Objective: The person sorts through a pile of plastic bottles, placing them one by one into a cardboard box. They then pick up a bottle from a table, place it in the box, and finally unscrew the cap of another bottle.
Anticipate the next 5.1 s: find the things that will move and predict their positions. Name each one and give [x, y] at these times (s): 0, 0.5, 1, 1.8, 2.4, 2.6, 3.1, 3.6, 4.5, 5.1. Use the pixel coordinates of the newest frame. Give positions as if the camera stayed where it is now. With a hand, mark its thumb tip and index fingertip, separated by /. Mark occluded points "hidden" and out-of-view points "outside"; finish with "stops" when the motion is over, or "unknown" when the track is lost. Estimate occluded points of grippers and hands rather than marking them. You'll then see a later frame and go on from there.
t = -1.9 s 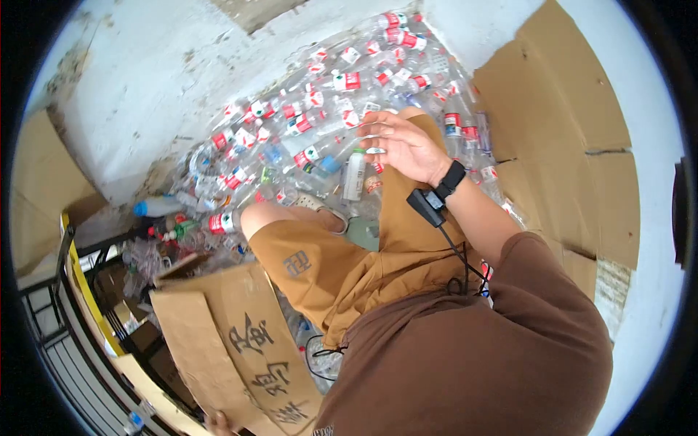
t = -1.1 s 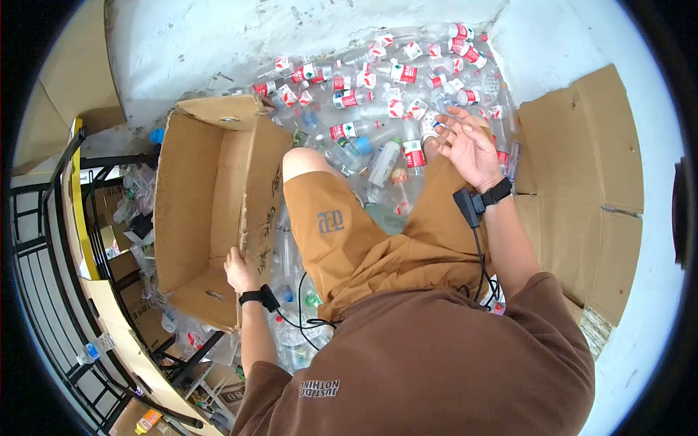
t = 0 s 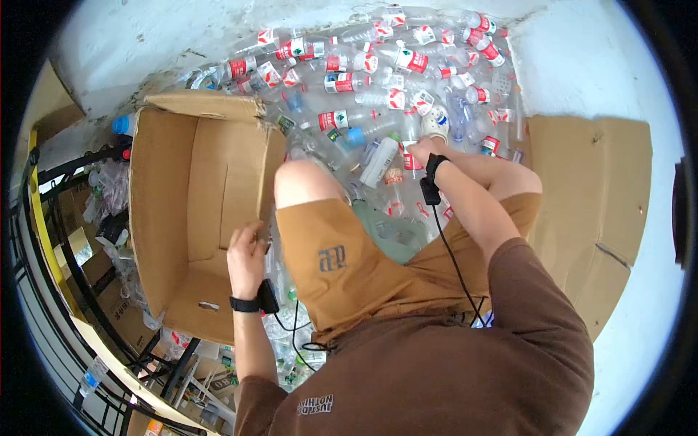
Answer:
small clear bottle with red label: [412, 158] [410, 153] [393, 113] [206, 294] [251, 289] stops
left hand: [259, 244]/[258, 227] [268, 238]/[268, 223] [249, 249]/[238, 229] [215, 331]/[202, 328] [248, 311]/[245, 303] [246, 311]/[243, 303] [258, 334]/[254, 326] [273, 302]/[271, 288] [307, 231]/[312, 213] [312, 239]/[313, 218]
right hand: [406, 151]/[413, 147] [401, 147]/[423, 139] [382, 150]/[400, 109] [323, 289]/[294, 256] [384, 255]/[374, 230] [383, 252]/[375, 228] [381, 245]/[370, 224] [408, 172]/[404, 165] [407, 177]/[397, 167] [405, 170]/[401, 160]

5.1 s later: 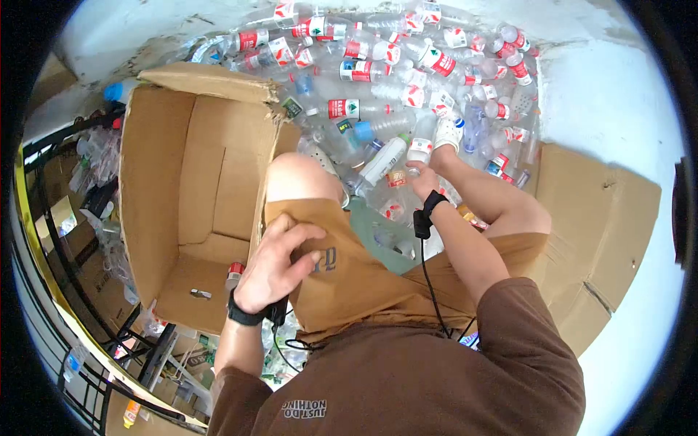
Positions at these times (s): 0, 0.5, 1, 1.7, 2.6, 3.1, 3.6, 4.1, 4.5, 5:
open cardboard box: [202, 196] [202, 196] [202, 196] [202, 196] [202, 196] [202, 196] [220, 199] [216, 222] [210, 287] [236, 304]
small clear bottle with red label: [234, 275] [234, 275] [234, 275] [234, 275] [234, 275] [234, 275] [234, 275] [229, 294] [246, 337] [267, 325]
capless clear bottle with white and red label: [421, 142] [381, 223] [190, 291] [211, 287] [254, 121] [262, 122] [262, 122] [248, 143] [215, 246] [240, 261]
left hand: [314, 259]/[318, 236] [327, 326]/[317, 299] [206, 323]/[188, 321] [208, 294]/[203, 290] [256, 139]/[249, 123] [196, 254]/[177, 241] [218, 323]/[215, 318] [212, 334]/[209, 328] [238, 385]/[236, 381] [273, 381]/[272, 383]
right hand: [412, 176]/[409, 164] [405, 301]/[386, 260] [278, 373]/[254, 330] [403, 289]/[389, 267] [443, 284]/[436, 265] [430, 273]/[421, 253] [265, 113]/[283, 76] [252, 102]/[248, 95] [205, 243]/[200, 231] [233, 273]/[230, 253]

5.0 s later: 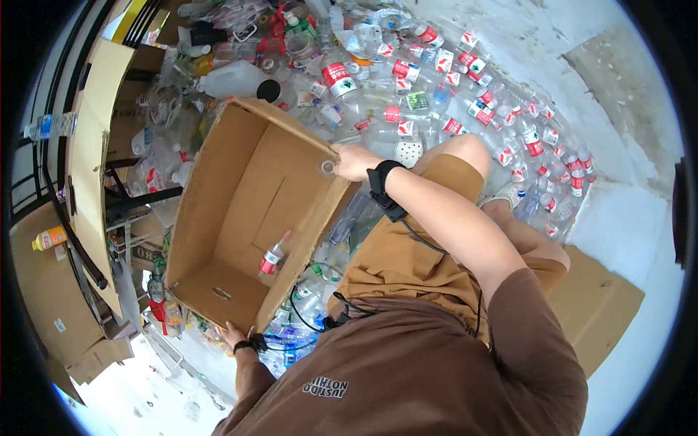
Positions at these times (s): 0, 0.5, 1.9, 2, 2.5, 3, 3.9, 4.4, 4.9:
open cardboard box: [260, 216] [253, 191] stops
white bottle with green cap: hidden hidden [509, 203] [509, 203] [483, 187] [480, 203] stops
tall clear bottle with red label and red cap: [455, 128] [455, 128] [455, 128] [455, 128] [455, 128] [455, 128] [458, 128] [471, 127] [495, 118]
left hand: [225, 319]/[220, 320] [218, 266]/[197, 259] [432, 200]/[440, 183] [433, 193]/[441, 177] [438, 178]/[444, 161] [438, 175]/[442, 158] [439, 173]/[443, 161] [441, 174]/[446, 160] [451, 203]/[455, 169]
right hand: [331, 168]/[334, 153] [389, 138]/[380, 119] [540, 264]/[535, 252] [538, 248]/[532, 237] [494, 177]/[491, 178] [475, 151]/[481, 143] [465, 168]/[462, 157] [480, 164]/[477, 155] [524, 187]/[525, 171]

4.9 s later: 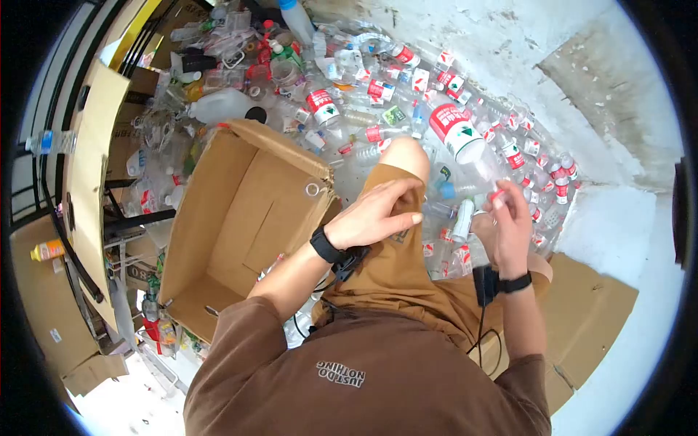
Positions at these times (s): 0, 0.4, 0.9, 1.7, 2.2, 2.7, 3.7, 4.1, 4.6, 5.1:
tall clear bottle with red label and red cap: [460, 136] [315, 153] [293, 216] [301, 215] stops
clear bottle with blue cap and white label: [503, 186] [503, 186] [503, 186] [503, 186] [503, 186] [502, 187] [492, 171] [403, 173] [275, 214] [289, 197]
left hand: [416, 221]/[421, 188] [314, 200]/[323, 175] [291, 242]/[280, 231] [294, 217]/[290, 205] [410, 198]/[416, 186] [431, 169]/[429, 171] [451, 191]/[439, 154] [342, 224]/[338, 187] [264, 232]/[254, 224] [277, 227]/[270, 212]
right hand: [491, 201]/[493, 184] [386, 275]/[375, 243] [458, 259]/[455, 242] [457, 258]/[453, 242] [489, 201]/[484, 198] [504, 190]/[493, 198] [508, 177]/[506, 170] [459, 233]/[471, 195] [472, 243]/[468, 226] [471, 249]/[468, 234]

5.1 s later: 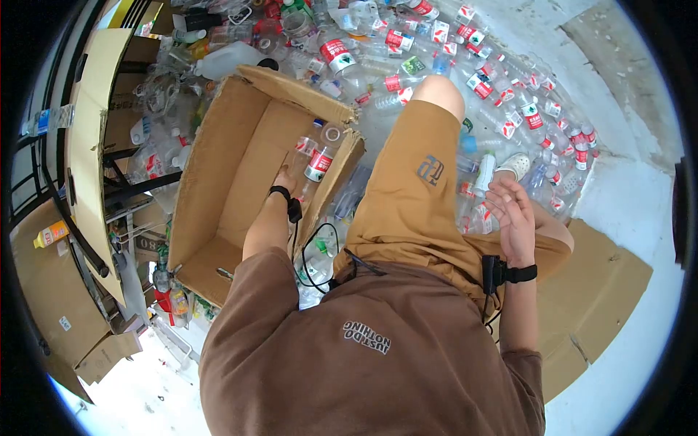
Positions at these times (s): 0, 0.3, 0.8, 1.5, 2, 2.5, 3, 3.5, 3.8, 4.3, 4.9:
clear bottle with white cap and white-red label: [559, 198] [559, 198] [559, 198] [559, 198] [557, 193] [576, 173] [426, 181] [260, 161] [281, 149] [289, 144] hidden
left hand: [292, 179]/[284, 164] [286, 160]/[282, 152] [444, 138]/[453, 120] [484, 141]/[488, 119] [482, 145]/[493, 122] [452, 140]/[459, 116] [352, 162]/[358, 134] [248, 183]/[243, 179] [273, 172]/[267, 166] [277, 160]/[275, 155] [429, 145]/[438, 123]
right hand: [507, 195]/[503, 180] [510, 196]/[506, 182] [596, 213]/[594, 200] [544, 194]/[536, 204] [553, 199]/[546, 198] [570, 246]/[568, 204] [494, 247]/[503, 185] [516, 218]/[511, 193] [517, 221]/[513, 196] [522, 222]/[518, 201] [592, 252]/[591, 236]

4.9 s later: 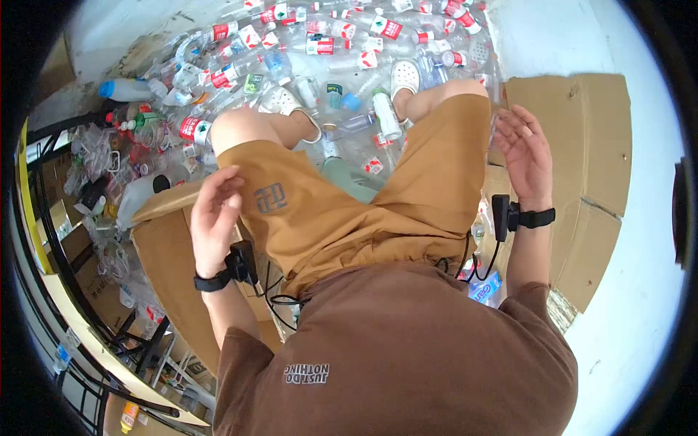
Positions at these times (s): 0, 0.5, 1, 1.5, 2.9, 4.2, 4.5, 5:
large clear jug with white and red label: [430, 138] [430, 138] [430, 138] [425, 144] [177, 302] [256, 279] [251, 271] [248, 304]
left hand: [238, 200]/[234, 172] [269, 174]/[269, 149] [277, 152]/[266, 136] [283, 142]/[270, 129] [192, 335]/[160, 295] [253, 309]/[261, 312] [247, 303]/[252, 305] [189, 233]/[175, 215]
right hand: [525, 127]/[512, 107] [475, 158]/[470, 155] [412, 157]/[422, 154] [416, 157]/[407, 168] [258, 242]/[235, 183] [308, 144]/[301, 125] [346, 135]/[338, 115] [502, 140]/[493, 129]

